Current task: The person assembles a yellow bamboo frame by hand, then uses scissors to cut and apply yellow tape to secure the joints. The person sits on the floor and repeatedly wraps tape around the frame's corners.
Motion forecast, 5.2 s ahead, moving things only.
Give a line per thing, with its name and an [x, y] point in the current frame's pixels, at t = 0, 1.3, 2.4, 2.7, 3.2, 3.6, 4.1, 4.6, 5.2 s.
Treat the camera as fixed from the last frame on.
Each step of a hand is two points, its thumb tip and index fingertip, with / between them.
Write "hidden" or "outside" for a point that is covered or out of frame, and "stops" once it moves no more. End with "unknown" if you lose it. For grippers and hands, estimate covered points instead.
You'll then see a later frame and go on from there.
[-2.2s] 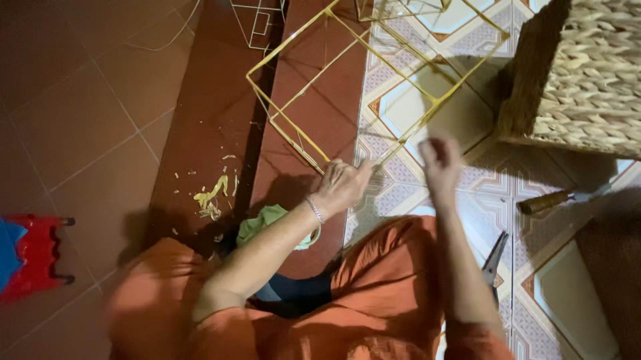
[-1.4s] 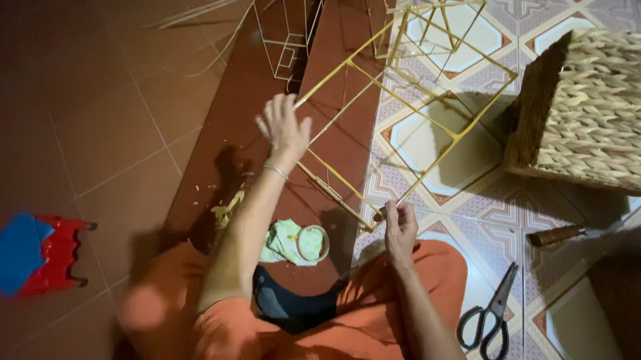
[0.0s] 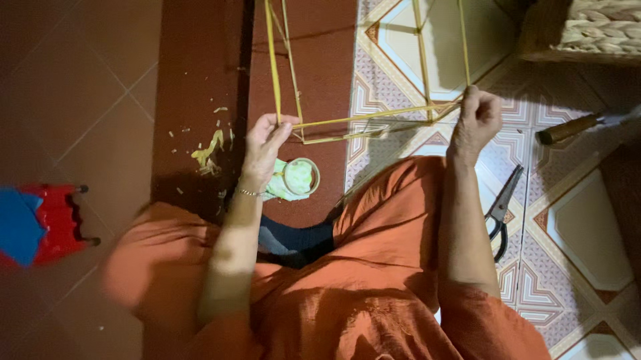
yellow bamboo frame: [371, 50] [376, 57] [350, 85] stops
roll of yellow tape: [301, 177] [301, 177] [303, 179] [313, 176] [316, 172] [328, 174] [353, 192] [359, 182] [343, 165]
left hand: [289, 127]/[290, 120] [360, 114]/[356, 115] [271, 177]/[270, 173] [290, 183]/[290, 180] [326, 193]/[323, 184] [336, 198]/[338, 186] [343, 203]/[347, 196] [359, 180]/[359, 186] [336, 176]/[347, 180]
right hand: [474, 87]/[471, 99] [479, 81]/[467, 92] [297, 200]/[298, 186] [318, 191]/[317, 186] [338, 200]/[334, 195] [371, 182]/[368, 177] [374, 176]/[377, 175] [375, 146]/[381, 147] [363, 109]/[366, 107]

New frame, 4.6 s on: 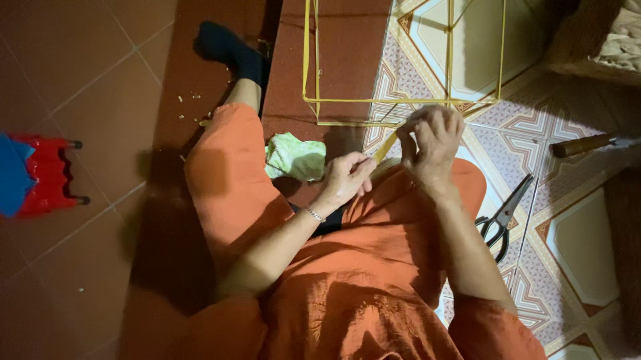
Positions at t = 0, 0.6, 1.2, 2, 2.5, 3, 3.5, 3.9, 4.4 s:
yellow bamboo frame: [403, 52] [403, 52] [403, 52] [403, 52] [403, 52] [403, 52] outside outside outside
roll of yellow tape: [373, 166] [363, 145] [327, 106] [324, 128] [327, 116] [330, 110] [325, 103] [319, 93] [246, 26]
left hand: [373, 164]/[371, 170] [355, 155]/[363, 161] [320, 105]/[333, 101] [303, 93]/[314, 109] [323, 88]/[327, 85] [327, 79]/[332, 75] [322, 81]/[325, 66] [322, 54]/[325, 50] outside
right hand: [400, 130]/[407, 131] [395, 88]/[399, 87] outside outside outside outside outside outside outside

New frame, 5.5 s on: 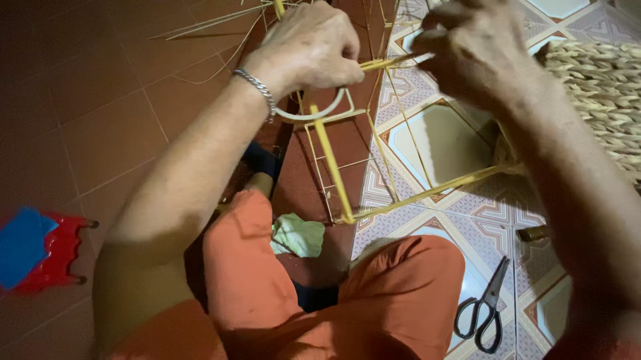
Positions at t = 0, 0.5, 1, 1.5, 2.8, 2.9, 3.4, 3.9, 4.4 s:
yellow bamboo frame: [396, 110] [394, 110] [396, 119] [328, 82] [396, 115] [395, 115] [388, 119] stops
roll of yellow tape: [309, 98] [309, 92] [312, 87] [202, 36] [306, 78] [310, 78] [302, 81] [302, 76] [304, 83]
black-handled scissors: [486, 306] [486, 306] [486, 306] [486, 306] [529, 132] [482, 103] [423, 95] [419, 93] [436, 91]
left hand: [342, 74]/[341, 73] [337, 72]/[341, 71] [356, 59]/[341, 58] [326, 52]/[312, 60] [326, 53]/[319, 57] [320, 53]/[324, 53] [311, 55]/[323, 56] [320, 65]/[312, 66] [321, 67]/[317, 70]
right hand: [418, 53]/[415, 52] [418, 49]/[425, 45] [450, 47]/[463, 29] [485, 193]/[491, 190] [524, 168]/[548, 120] [487, 130]/[500, 81] [430, 115]/[435, 80] [423, 112]/[421, 78] [441, 119]/[439, 74]

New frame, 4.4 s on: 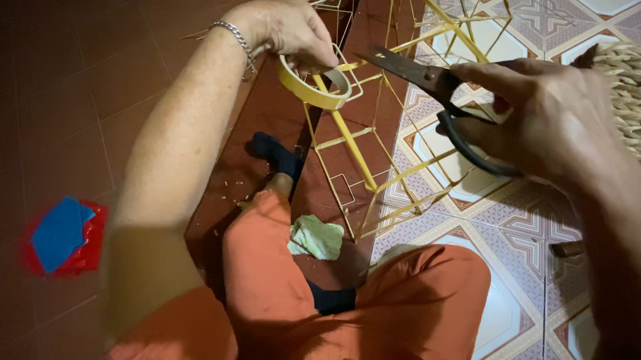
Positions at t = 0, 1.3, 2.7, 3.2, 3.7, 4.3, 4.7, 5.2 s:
yellow bamboo frame: [403, 120] [397, 122] [390, 125] stops
roll of yellow tape: [314, 80] [317, 85] [277, 107] [301, 207] [313, 223] [329, 236] [326, 241] [351, 256]
black-handled scissors: [449, 92] [387, 88] hidden [524, 298] [500, 300] stops
left hand: [332, 63]/[328, 66] [334, 61]/[327, 67] [292, 65]/[298, 68] [308, 186]/[314, 181] [327, 222]/[331, 209] [337, 249]/[340, 233] [337, 257]/[340, 241] [320, 177]/[307, 135]
right hand: [459, 123]/[459, 71] [417, 93]/[391, 54] unknown

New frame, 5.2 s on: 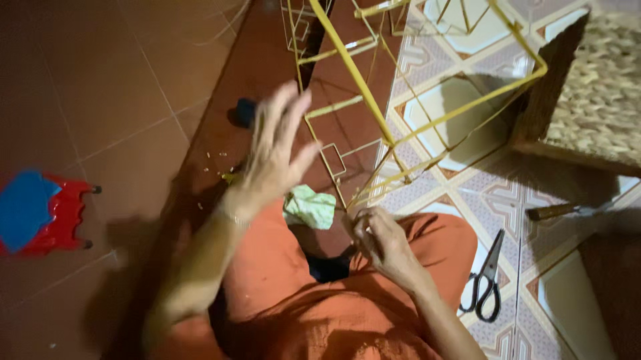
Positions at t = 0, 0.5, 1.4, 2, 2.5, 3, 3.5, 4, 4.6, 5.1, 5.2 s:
yellow bamboo frame: [413, 88] [420, 78] [429, 72] [456, 81] stops
roll of yellow tape: [353, 230] [357, 235] [384, 232] [400, 190] [383, 188] [372, 196] [397, 200] [372, 190] [374, 143] [396, 111] [398, 109]
left hand: [320, 149]/[309, 101] [328, 31]/outside [542, 20]/[525, 20] [388, 205]/[386, 187] [355, 201]/[359, 191] [352, 169]/[365, 164] [361, 223]/[374, 196] [347, 202]/[344, 202] [379, 157]/[371, 150] [406, 122]/[399, 113] [406, 124]/[405, 110]
right hand: [358, 231]/[364, 229] [365, 234]/[371, 233] [396, 225]/[402, 227] [437, 178]/[434, 177] [431, 188]/[431, 182] [418, 195]/[418, 192] [443, 180]/[440, 179] [442, 178]/[441, 180] [525, 153]/[525, 165] [534, 127]/[543, 133] [538, 126]/[554, 135]

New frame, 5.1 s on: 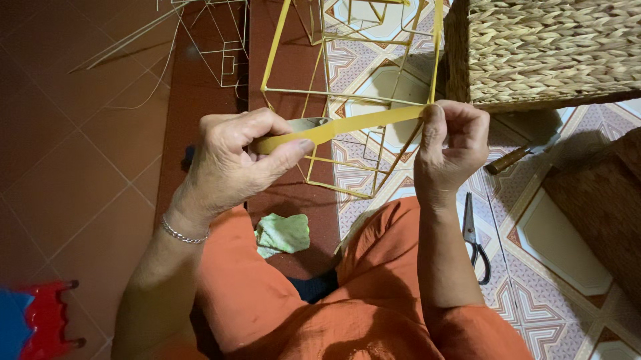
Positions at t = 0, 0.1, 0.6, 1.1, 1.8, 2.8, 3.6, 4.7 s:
yellow bamboo frame: [351, 92] [351, 92] [351, 92] [351, 92] [356, 86] [349, 70] [331, 79] [354, 123]
roll of yellow tape: [293, 135] [295, 133] [248, 125] [235, 96] hidden [218, 113] hidden hidden
black-handled scissors: [473, 240] [473, 240] [473, 240] [473, 240] [473, 240] [473, 240] hidden [459, 238]
left hand: [305, 142]/[298, 135] [305, 144]/[302, 132] [275, 123]/[266, 120] [268, 100]/[233, 102] [265, 91]/[283, 84] [308, 108]/[295, 111] [320, 119]/[302, 121] [329, 111]/[321, 109]
right hand: [435, 109]/[444, 112] [438, 108]/[452, 112] [443, 113]/[460, 121] [441, 111]/[458, 121] [440, 118]/[422, 108] [438, 53]/[451, 43] [400, 60]/[388, 64] [455, 222]/[457, 225]

